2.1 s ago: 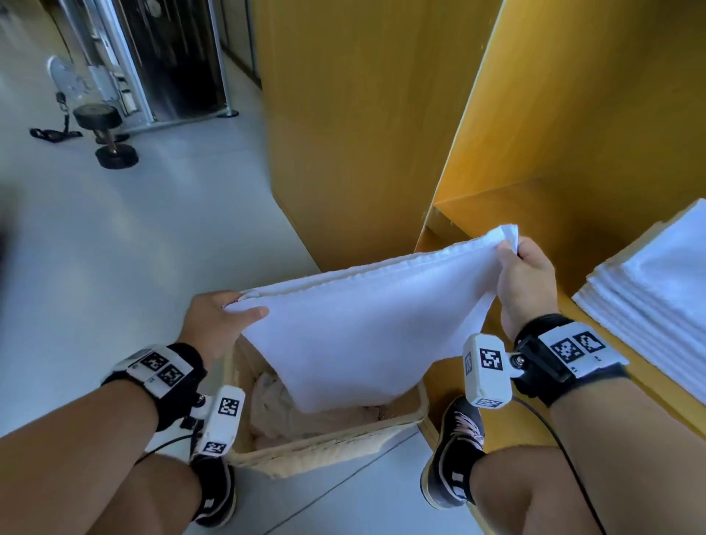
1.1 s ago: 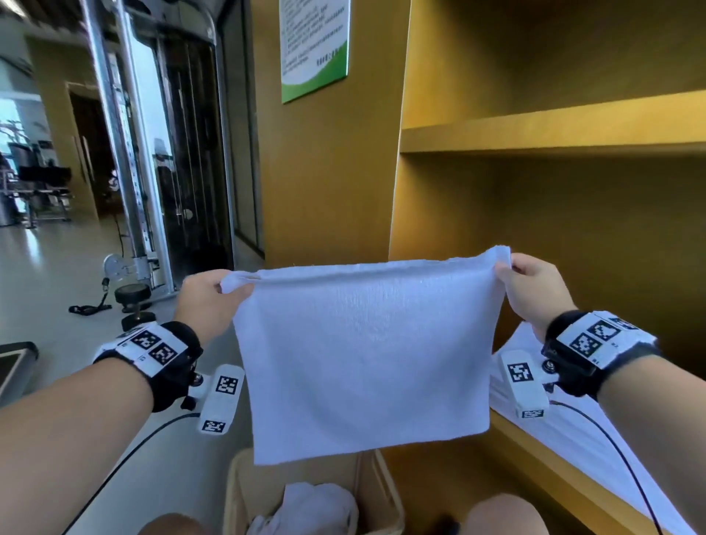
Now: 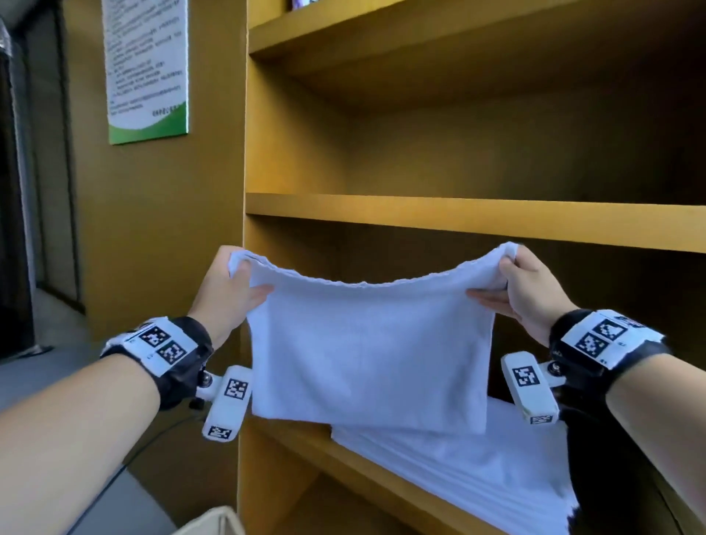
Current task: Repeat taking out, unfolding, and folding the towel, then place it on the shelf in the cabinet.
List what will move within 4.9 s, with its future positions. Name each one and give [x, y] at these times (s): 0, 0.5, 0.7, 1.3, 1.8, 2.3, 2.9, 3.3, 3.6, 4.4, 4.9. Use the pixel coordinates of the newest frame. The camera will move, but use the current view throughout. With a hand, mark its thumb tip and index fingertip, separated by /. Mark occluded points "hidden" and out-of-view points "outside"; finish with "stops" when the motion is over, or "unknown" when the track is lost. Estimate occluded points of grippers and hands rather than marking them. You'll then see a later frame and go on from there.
white towel: [371, 351] [424, 342] [437, 343] [440, 346] [428, 372] [424, 438] [426, 447] [426, 433] [424, 442] stops
left hand: [254, 267]/[257, 262] [323, 250]/[333, 250] [345, 250]/[353, 250] [344, 273]/[350, 269] [319, 312]/[329, 311] [314, 383]/[320, 392] [329, 384]/[326, 397] [343, 362]/[338, 374] [341, 378]/[340, 391] [328, 423]/[323, 421] [318, 437]/[322, 439]
right hand: [504, 255]/[488, 251] [554, 258]/[545, 252] [567, 263]/[559, 255] [578, 287]/[559, 283] [583, 338]/[558, 342] [568, 421]/[568, 442] [554, 441]/[539, 446] [546, 427]/[529, 426] [540, 437]/[528, 436] [514, 457]/[542, 445] [517, 489]/[545, 486]

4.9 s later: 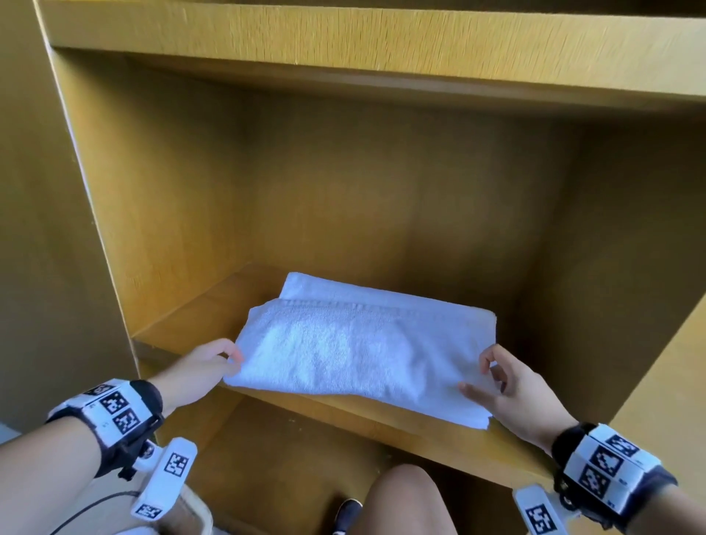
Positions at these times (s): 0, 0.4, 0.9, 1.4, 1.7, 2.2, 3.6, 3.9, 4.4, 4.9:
white towel: [359, 353] [360, 357] [355, 350] [359, 319] [379, 333] [406, 328] [389, 327] [384, 331] [379, 329] [370, 316]
left hand: [235, 368]/[241, 369] [236, 396]/[233, 382] [239, 368]/[221, 351] [223, 290]/[233, 281] [242, 252]/[242, 265] [292, 257]/[293, 268] [294, 289]/[292, 297] [292, 286]/[284, 301] [288, 290]/[276, 299] [315, 270]/[313, 275]
right hand: [459, 386]/[485, 378] [475, 399]/[482, 390] [476, 388]/[480, 364] [495, 316]/[489, 315] [519, 283]/[529, 302] [529, 286]/[537, 281] [489, 338]/[489, 334] [490, 344]/[489, 339] [480, 342]/[483, 337] [402, 284]/[412, 293]

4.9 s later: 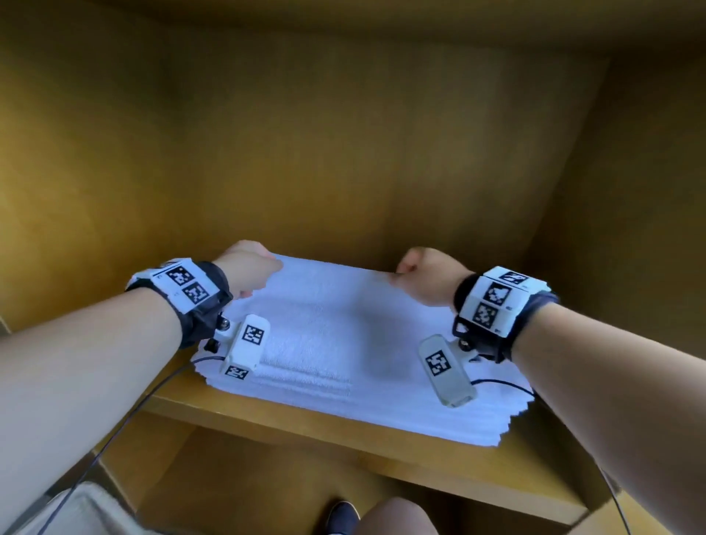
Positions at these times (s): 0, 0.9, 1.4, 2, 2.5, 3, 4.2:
white towel: [347, 331] [352, 323] [365, 324] [362, 300] stops
left hand: [276, 261]/[275, 267] [288, 281]/[283, 279] [299, 294]/[284, 272] [233, 335]/[229, 341] [194, 403]/[175, 421] outside outside
right hand: [387, 275]/[400, 284] [406, 302]/[425, 315] [442, 307]/[465, 312] [432, 345]/[455, 348] [345, 384]/[371, 393] [179, 454]/[218, 454] outside

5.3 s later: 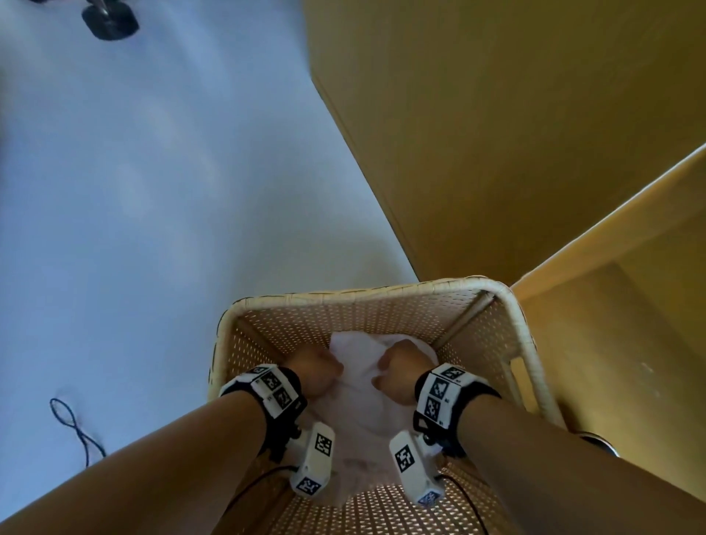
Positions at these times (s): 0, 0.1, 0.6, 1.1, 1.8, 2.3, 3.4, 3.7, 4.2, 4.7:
white towel: [359, 403] [361, 401] [379, 403] [413, 461] [470, 457] [450, 392] [427, 377] [456, 418] [474, 407] [441, 391]
left hand: [334, 367]/[335, 373] [332, 367]/[334, 371] [357, 359]/[349, 356] [395, 378]/[402, 380] [488, 378]/[498, 356] [438, 250]/[426, 235] [406, 259]/[405, 241] [523, 404]/[496, 292] [555, 385]/[492, 336] [374, 231]/[412, 249]
right hand: [377, 378]/[384, 369] [380, 375]/[386, 369] [407, 366]/[412, 355] [468, 396]/[466, 405] [532, 371]/[524, 384] [629, 228]/[507, 299] [578, 269]/[553, 296] [546, 268]/[526, 291] [545, 275]/[525, 305] [485, 360]/[539, 379]

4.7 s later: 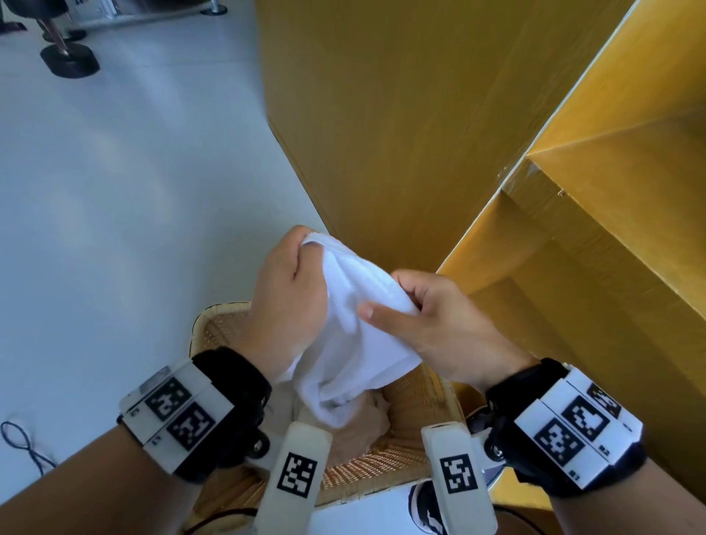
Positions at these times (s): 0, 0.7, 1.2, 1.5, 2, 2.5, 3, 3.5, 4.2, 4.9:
white towel: [347, 336] [336, 330] [376, 352] [368, 354] [341, 334] [342, 329] [351, 333] [359, 345] [344, 350] [376, 356]
left hand: [306, 245]/[329, 256] [216, 246]/[220, 253] [369, 309]/[346, 268] [372, 297]/[353, 311] [288, 257]/[307, 252] [259, 251]/[271, 248] [289, 257]/[294, 252] [364, 321]/[367, 294] [353, 290]/[347, 300] [360, 294]/[362, 283]
right hand: [362, 309]/[396, 322] [448, 330]/[472, 349] [415, 289]/[446, 312] [381, 283]/[419, 299] [384, 298]/[427, 314] [448, 320]/[456, 325] [414, 314]/[421, 310] [409, 261]/[405, 259] [391, 280]/[404, 277] [437, 290]/[433, 286]

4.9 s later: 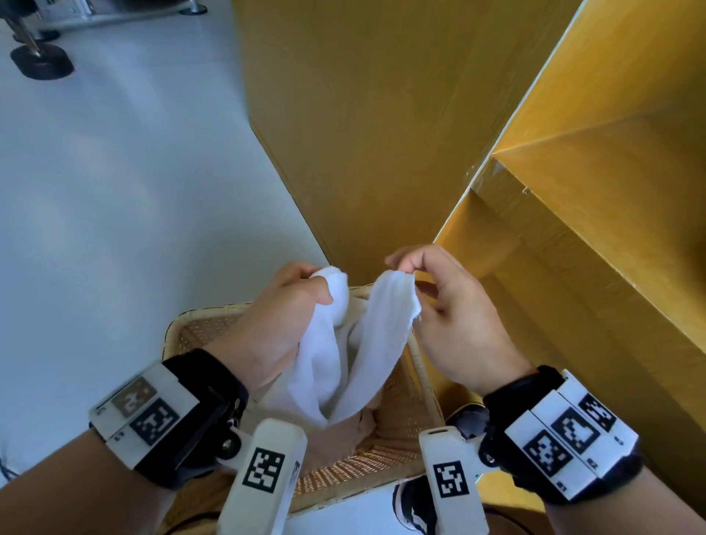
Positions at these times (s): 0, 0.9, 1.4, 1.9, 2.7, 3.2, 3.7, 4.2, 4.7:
white towel: [344, 359] [345, 351] [338, 348] [327, 332] [315, 347] [303, 332] [308, 353] [323, 377] [347, 354]
left hand: [327, 296]/[332, 285] [317, 249]/[332, 270] [321, 253]/[344, 271] [303, 241]/[318, 270] [190, 234]/[156, 282] [192, 229]/[184, 282] [306, 276]/[265, 317] [322, 291]/[316, 326] [319, 307]/[325, 290]
right hand: [405, 290]/[400, 287] [362, 279]/[359, 292] [363, 263]/[363, 269] [339, 293]/[382, 315] [420, 336]/[471, 350] [428, 327]/[433, 340] [340, 367]/[355, 298] [331, 316]/[336, 325] [365, 276]/[367, 304]

